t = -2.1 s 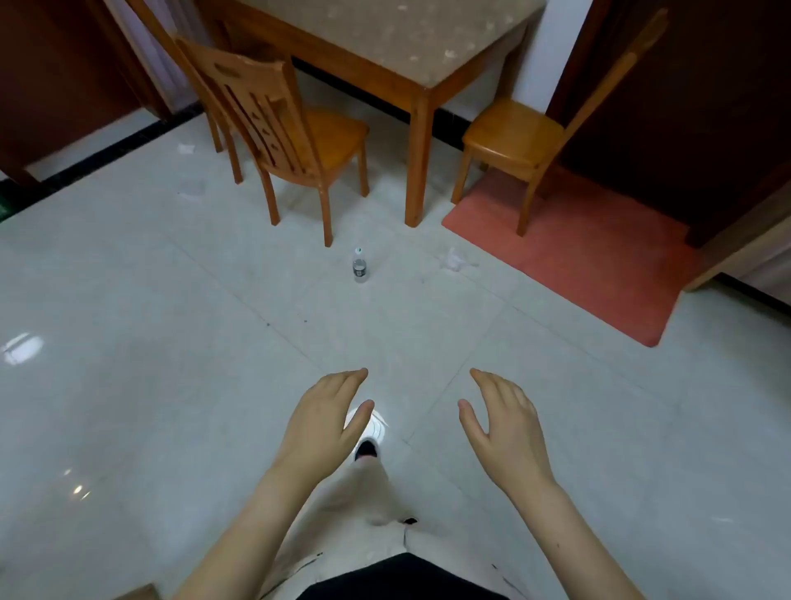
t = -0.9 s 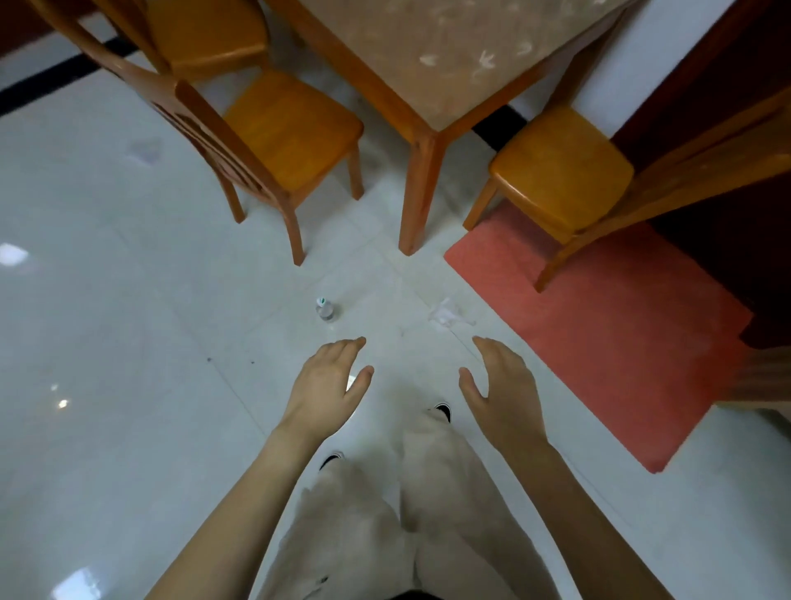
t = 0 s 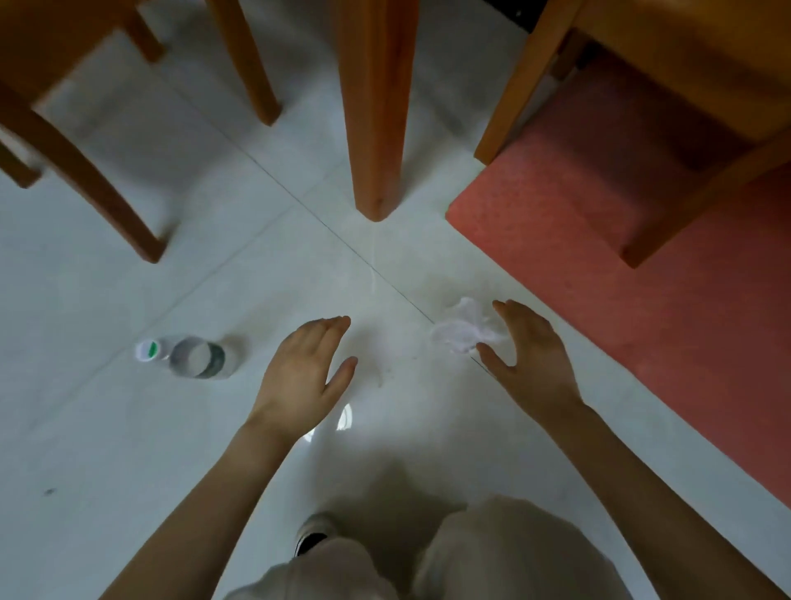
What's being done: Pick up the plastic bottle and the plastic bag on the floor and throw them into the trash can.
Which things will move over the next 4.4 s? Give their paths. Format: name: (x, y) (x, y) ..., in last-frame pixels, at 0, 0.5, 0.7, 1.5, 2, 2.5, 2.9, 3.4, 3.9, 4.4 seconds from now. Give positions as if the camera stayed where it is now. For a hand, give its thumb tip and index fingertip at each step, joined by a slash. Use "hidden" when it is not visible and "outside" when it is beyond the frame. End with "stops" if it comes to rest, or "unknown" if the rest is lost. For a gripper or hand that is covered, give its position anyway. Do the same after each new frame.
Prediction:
clear plastic bottle with green label: (192, 358) (192, 358) (192, 358) (192, 358) (147, 386) hidden hidden hidden hidden hidden
crumpled clear plastic bag: (467, 330) (467, 330) (408, 343) (299, 332) (313, 339) hidden hidden hidden hidden hidden
left hand: (352, 357)/(343, 325) (346, 351)/(340, 331) (335, 360)/(331, 339) (207, 360)/(117, 351) (164, 400)/(93, 369) unknown
right hand: (479, 344)/(496, 307) (438, 349)/(442, 324) (418, 349)/(415, 328) (304, 334)/(292, 312) (320, 346)/(304, 302) unknown

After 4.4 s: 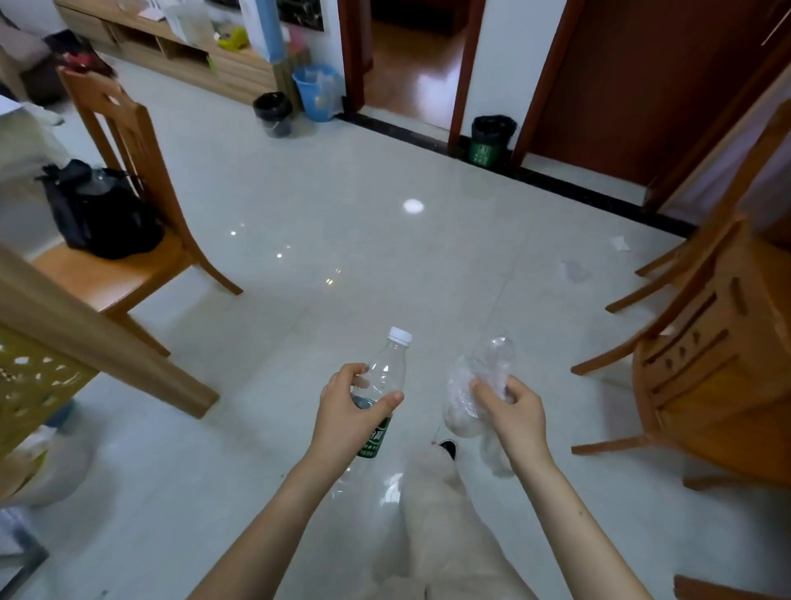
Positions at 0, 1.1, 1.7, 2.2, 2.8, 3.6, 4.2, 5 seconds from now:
clear plastic bottle with green label: (374, 402) (454, 46) (498, 9) (500, 2) (501, 30) (492, 93) stops
crumpled clear plastic bag: (477, 393) (501, 100) (540, 44) (532, 39) (526, 71) (510, 130) (508, 129) (496, 140)
left hand: (400, 391)/(375, 368) (466, 54)/(452, 56) (503, 16)/(491, 19) (501, 13)/(492, 18) (501, 43)/(490, 49) (488, 104)/(479, 108) (486, 117)/(480, 115) (485, 109)/(481, 104)
right hand: (475, 381)/(486, 403) (501, 77)/(515, 77) (542, 23)/(555, 19) (534, 19)/(539, 14) (528, 48)/(530, 55) (511, 112)/(511, 114) (508, 113)/(510, 111) (499, 106)/(504, 104)

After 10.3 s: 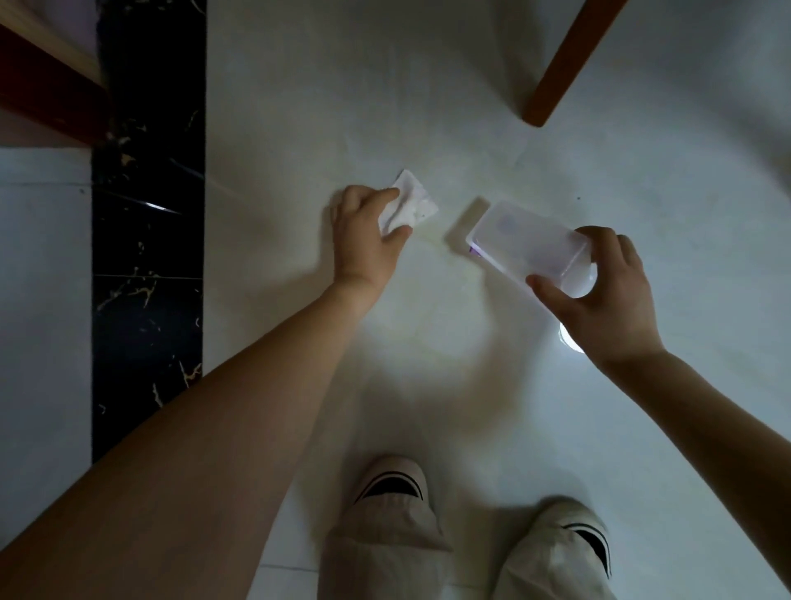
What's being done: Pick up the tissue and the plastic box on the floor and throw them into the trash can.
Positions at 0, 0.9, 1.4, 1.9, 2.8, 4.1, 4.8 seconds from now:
white folded tissue: (407, 204) (449, 283) (447, 285) hidden hidden hidden hidden
translucent plastic box: (526, 245) (575, 294) (577, 300) hidden hidden hidden hidden
left hand: (403, 232)/(392, 199) (468, 318)/(431, 242) (436, 295)/(430, 284) unknown
right hand: (534, 280)/(571, 242) (576, 325)/(626, 288) (574, 330)/(623, 298) unknown

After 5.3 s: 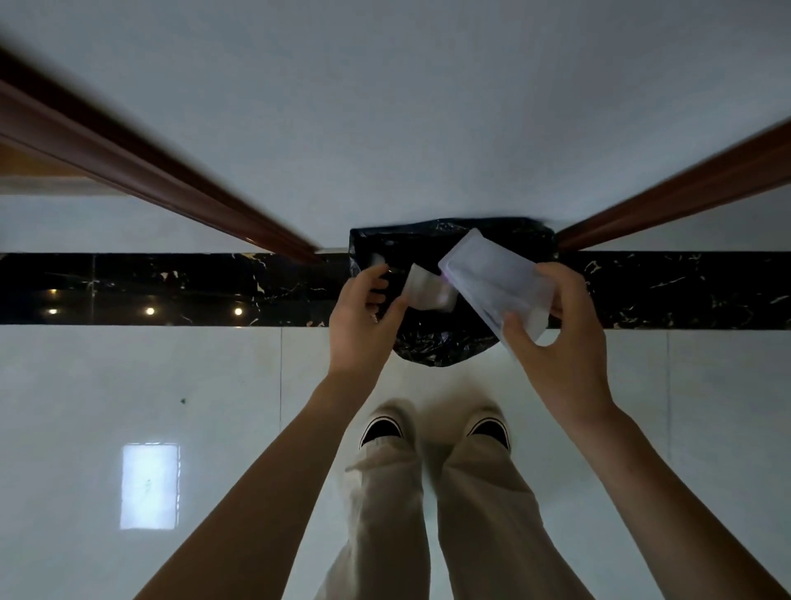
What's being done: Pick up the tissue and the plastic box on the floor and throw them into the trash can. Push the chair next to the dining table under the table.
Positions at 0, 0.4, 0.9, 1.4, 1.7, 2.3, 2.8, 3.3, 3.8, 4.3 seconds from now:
translucent plastic box: (497, 285) (450, 291) (450, 291) hidden hidden hidden hidden hidden hidden hidden
left hand: (404, 297)/(388, 267) (385, 302)/(367, 256) unknown
right hand: (507, 315)/(533, 271) (458, 304)/(467, 243) unknown

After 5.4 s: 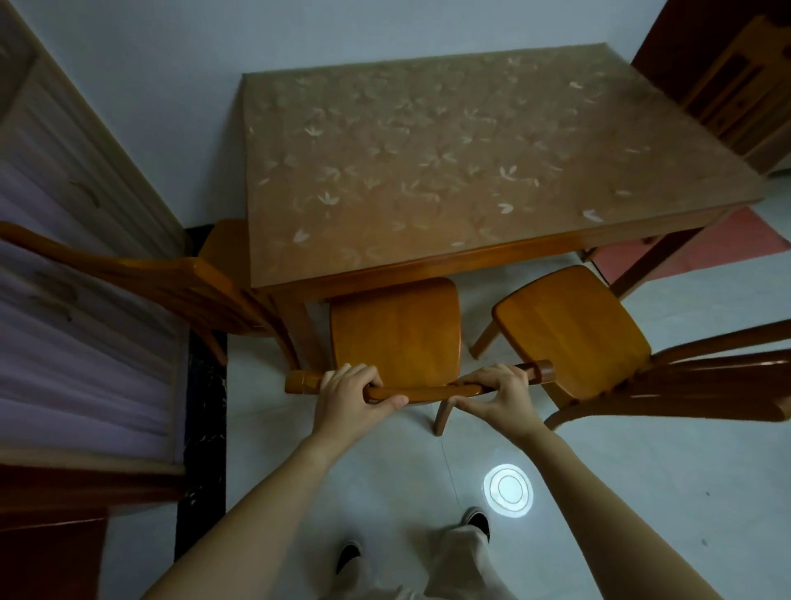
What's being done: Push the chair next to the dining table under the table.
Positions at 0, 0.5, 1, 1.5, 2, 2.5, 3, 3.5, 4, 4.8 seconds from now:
wooden dining chair: (408, 371) (424, 349) (424, 331) (421, 311) (423, 304) (433, 306) stops
left hand: (405, 395)/(376, 394) (454, 355)/(424, 359) (453, 312)/(425, 321) (431, 280)/(405, 289) (426, 276)/(404, 283) (462, 267)/(460, 235) (612, 400)/(613, 381) outside outside outside
right hand: (450, 392)/(455, 383) (495, 345)/(493, 341) (487, 305)/(488, 304) (466, 274)/(469, 275) (459, 270)/(465, 277) (517, 265)/(520, 240) (710, 447)/(722, 432) outside outside outside

